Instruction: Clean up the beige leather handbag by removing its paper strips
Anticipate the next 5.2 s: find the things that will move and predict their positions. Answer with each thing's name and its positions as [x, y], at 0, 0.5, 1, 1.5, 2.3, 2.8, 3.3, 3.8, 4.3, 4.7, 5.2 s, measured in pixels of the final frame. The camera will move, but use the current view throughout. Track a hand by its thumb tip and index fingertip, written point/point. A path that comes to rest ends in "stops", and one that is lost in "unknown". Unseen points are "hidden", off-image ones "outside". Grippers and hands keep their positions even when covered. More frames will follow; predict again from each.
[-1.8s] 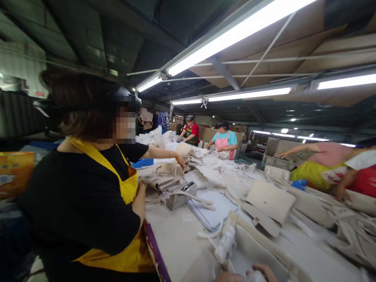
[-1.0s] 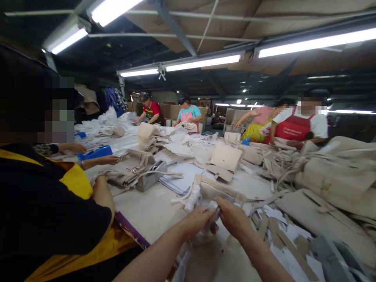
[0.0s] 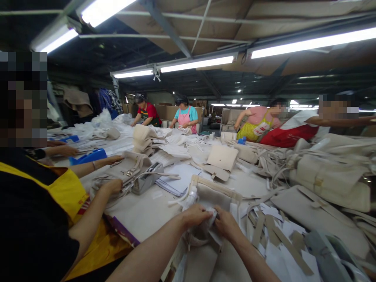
white paper wrap: [211, 215] [213, 212] [213, 211] [211, 210] [219, 218] [228, 222] [221, 223] [225, 217] [227, 218] [224, 226] [223, 228]
left hand: [212, 213]/[209, 222] [217, 217]/[211, 220] [217, 216]/[214, 218] [218, 214]/[214, 217] [219, 213]/[217, 213] [226, 222]/[223, 225] [220, 223]/[222, 227] [226, 221]/[226, 226] [228, 224]/[230, 227] [228, 225]/[228, 227] [228, 227]/[228, 229]
right hand: [213, 216]/[210, 215] [211, 211]/[213, 218] [215, 225]/[214, 229] [216, 226]/[214, 232] [232, 217]/[232, 220] [228, 218]/[224, 221] [223, 219]/[224, 216] [222, 223]/[228, 215] [222, 228]/[233, 217] unknown

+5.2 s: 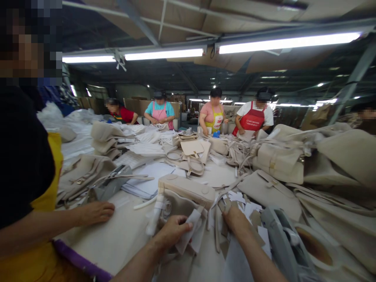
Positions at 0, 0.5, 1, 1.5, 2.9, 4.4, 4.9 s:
long white paper strip: [225, 205] [227, 209] [228, 210] [227, 211] [230, 227] hidden hidden
right hand: [223, 211]/[227, 215] [229, 209]/[229, 215] [230, 206]/[230, 208] [228, 205]/[228, 207] [226, 244]/[226, 248] unknown

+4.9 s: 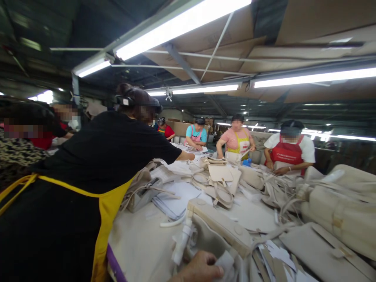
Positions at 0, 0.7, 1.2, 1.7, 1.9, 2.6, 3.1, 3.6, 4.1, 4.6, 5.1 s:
beige leather handbag: [213, 239] [211, 247] [212, 249] [212, 247] [210, 246] [211, 248] stops
white paper wrap: [224, 265] [216, 268] [218, 274] [220, 277] [218, 274] [218, 279] [219, 281] outside outside [214, 280] [223, 280]
tan cardboard strip: hidden outside outside outside [226, 277] [218, 260] [216, 260] [214, 260] [213, 261] [212, 259] [215, 263]
left hand: [219, 274]/[221, 277] [219, 268]/[221, 269] [223, 271]/[223, 274] [222, 272]/[223, 274] [221, 274]/[219, 264] [221, 278]/[223, 274] [223, 279]/[224, 273] outside/[224, 276] outside/[222, 281] outside/[224, 276] outside/[224, 276]

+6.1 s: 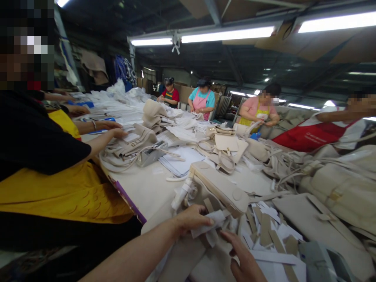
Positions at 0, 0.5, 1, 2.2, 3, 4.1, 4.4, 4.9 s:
left hand: [212, 224]/[215, 219] [216, 226]/[217, 220] [214, 227]/[215, 219] [215, 229]/[214, 225] [218, 228]/[218, 229] [218, 225]/[219, 222] stops
right hand: [234, 257]/[222, 233] [219, 224]/[216, 228] [216, 217]/[215, 221] [227, 231]/[213, 224] [299, 247]/[294, 232] outside outside outside

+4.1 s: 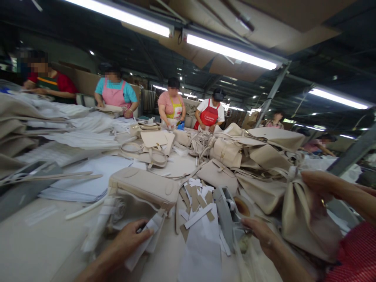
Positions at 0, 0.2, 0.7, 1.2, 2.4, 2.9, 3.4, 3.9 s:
beige leather handbag: [136, 208] [137, 208] [138, 210] [137, 214] [138, 214] [137, 214] stops
white paper wrap: [147, 237] [147, 238] [147, 238] [147, 237] [146, 239] [145, 236] [143, 235] [137, 233]
left hand: [152, 229]/[155, 225] [153, 229]/[154, 226] [154, 229]/[156, 227] [151, 234]/[154, 232] [152, 229]/[153, 232] [152, 227]/[153, 229] [150, 221]/[150, 225] [124, 211]/[127, 205]
right hand: [242, 218]/[238, 223] [251, 227]/[252, 235] [248, 239]/[251, 248] unknown

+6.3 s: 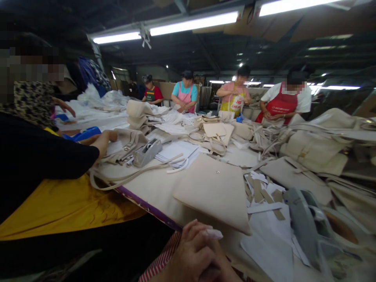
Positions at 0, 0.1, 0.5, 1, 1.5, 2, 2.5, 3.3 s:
left hand: [217, 270]/[219, 267] [216, 269]/[217, 266] [211, 263]/[213, 242] [198, 230]/[200, 238] [175, 207]/[178, 215] [213, 181]/[214, 169] [210, 188]/[210, 175] [207, 191]/[208, 179]

